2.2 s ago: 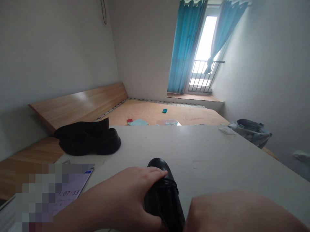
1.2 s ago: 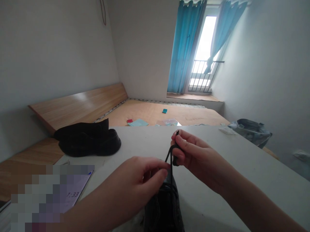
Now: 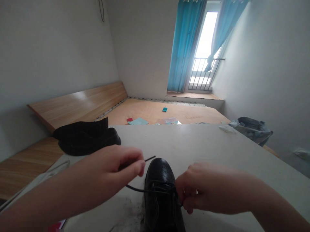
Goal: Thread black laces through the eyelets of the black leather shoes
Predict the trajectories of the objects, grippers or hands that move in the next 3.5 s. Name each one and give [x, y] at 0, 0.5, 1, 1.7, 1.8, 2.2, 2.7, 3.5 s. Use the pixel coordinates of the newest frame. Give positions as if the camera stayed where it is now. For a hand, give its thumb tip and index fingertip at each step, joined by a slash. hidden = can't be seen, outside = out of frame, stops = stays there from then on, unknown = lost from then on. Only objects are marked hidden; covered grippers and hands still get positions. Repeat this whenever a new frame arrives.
black leather shoe: [161, 195] [161, 195] [161, 198] [162, 198] [162, 199] [163, 200] [164, 200] [166, 206]
black shoelace: [157, 190] [161, 190] [159, 189] [161, 190] [161, 191] [161, 190] [162, 188] [167, 192]
left hand: [144, 163]/[135, 179] [138, 197]/[131, 220] [145, 202]/[141, 226] [145, 209]/[158, 211] [144, 210]/[156, 210] [153, 223]/[149, 207] [151, 207]/[151, 221] [160, 199]/[162, 206]
right hand: [193, 203]/[189, 211] [189, 204]/[191, 214] [187, 213]/[178, 208] outside/[174, 202] outside/[176, 203] [172, 227]/[184, 214] [179, 206]/[184, 209] [181, 226]/[179, 215]

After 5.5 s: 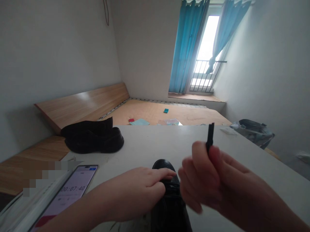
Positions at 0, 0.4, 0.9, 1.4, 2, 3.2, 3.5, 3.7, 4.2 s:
black shoelace: [177, 182] [177, 163] [168, 154] [165, 166] [175, 174] [168, 194] [169, 191] [169, 194] [170, 196]
left hand: [167, 182]/[180, 179] [185, 190]/[178, 195] [169, 153]/[178, 164] [174, 158]/[177, 177] [174, 177]/[177, 192] [152, 180]/[133, 206] [157, 190]/[159, 174] [160, 206]/[164, 208] [149, 203]/[147, 221]
right hand: [206, 146]/[210, 190] [179, 127]/[177, 141] [179, 130]/[176, 139] [179, 196]/[172, 197] [174, 177]/[172, 180] [207, 192]/[207, 202] [188, 202]/[182, 186] [181, 204]/[185, 198] [192, 203]/[199, 204]

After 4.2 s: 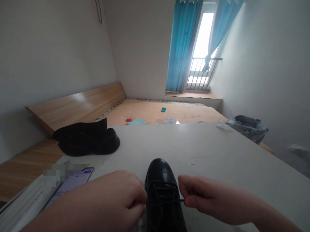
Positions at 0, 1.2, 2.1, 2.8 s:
black shoelace: [164, 197] [167, 194] [174, 202] [170, 199]
left hand: [142, 205]/[139, 223] [162, 190]/[151, 219] [167, 207]/[177, 206] [162, 203]/[164, 206]
right hand: [185, 202]/[192, 202] [178, 192]/[186, 213] [169, 229]/[182, 218] [178, 203]/[179, 214]

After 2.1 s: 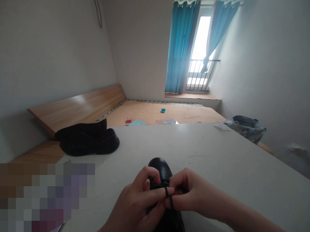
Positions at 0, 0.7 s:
left hand: [161, 198]/[171, 197] [156, 194]/[158, 196]
right hand: [162, 215]/[175, 207] [171, 194]/[172, 203]

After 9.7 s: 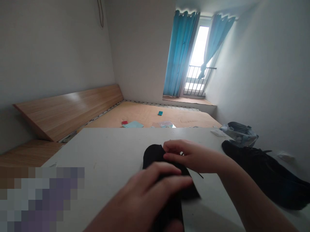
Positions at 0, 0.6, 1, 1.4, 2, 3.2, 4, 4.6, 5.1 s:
black leather shoe: [167, 206] [167, 206] [167, 206] [167, 206] [167, 206] [167, 206] [171, 201] [176, 203] [166, 200]
black insole: [167, 164] [169, 160] [164, 158] [154, 144] [153, 144] [171, 172] [193, 174] [204, 184] [191, 208]
left hand: [174, 210]/[193, 183] [146, 139]/[144, 137] [148, 149]/[143, 172] [146, 148]/[142, 168] [152, 156]/[150, 161] [159, 158]/[157, 145] [155, 176]/[159, 180] [147, 186]/[165, 168] [146, 193]/[162, 166]
right hand: [164, 159]/[171, 163] [170, 147]/[181, 151] [171, 146]/[173, 151] [168, 143]/[162, 124] [158, 160]/[164, 155] [159, 148]/[167, 160] [176, 141]/[174, 135] [194, 156]/[174, 145] unknown

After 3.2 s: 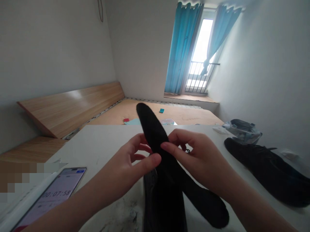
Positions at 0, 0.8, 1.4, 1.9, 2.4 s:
black leather shoe: [164, 203] [175, 197] [180, 199] [169, 196] [165, 202]
black insole: [174, 168] [198, 170] [210, 180] [195, 204] [186, 218]
left hand: [162, 153]/[159, 141] [157, 171]/[162, 175] [150, 182]/[168, 164] [148, 188]/[165, 163] [147, 187]/[163, 161]
right hand: [162, 143]/[171, 155] [180, 136]/[178, 130] [199, 152]/[178, 141] unknown

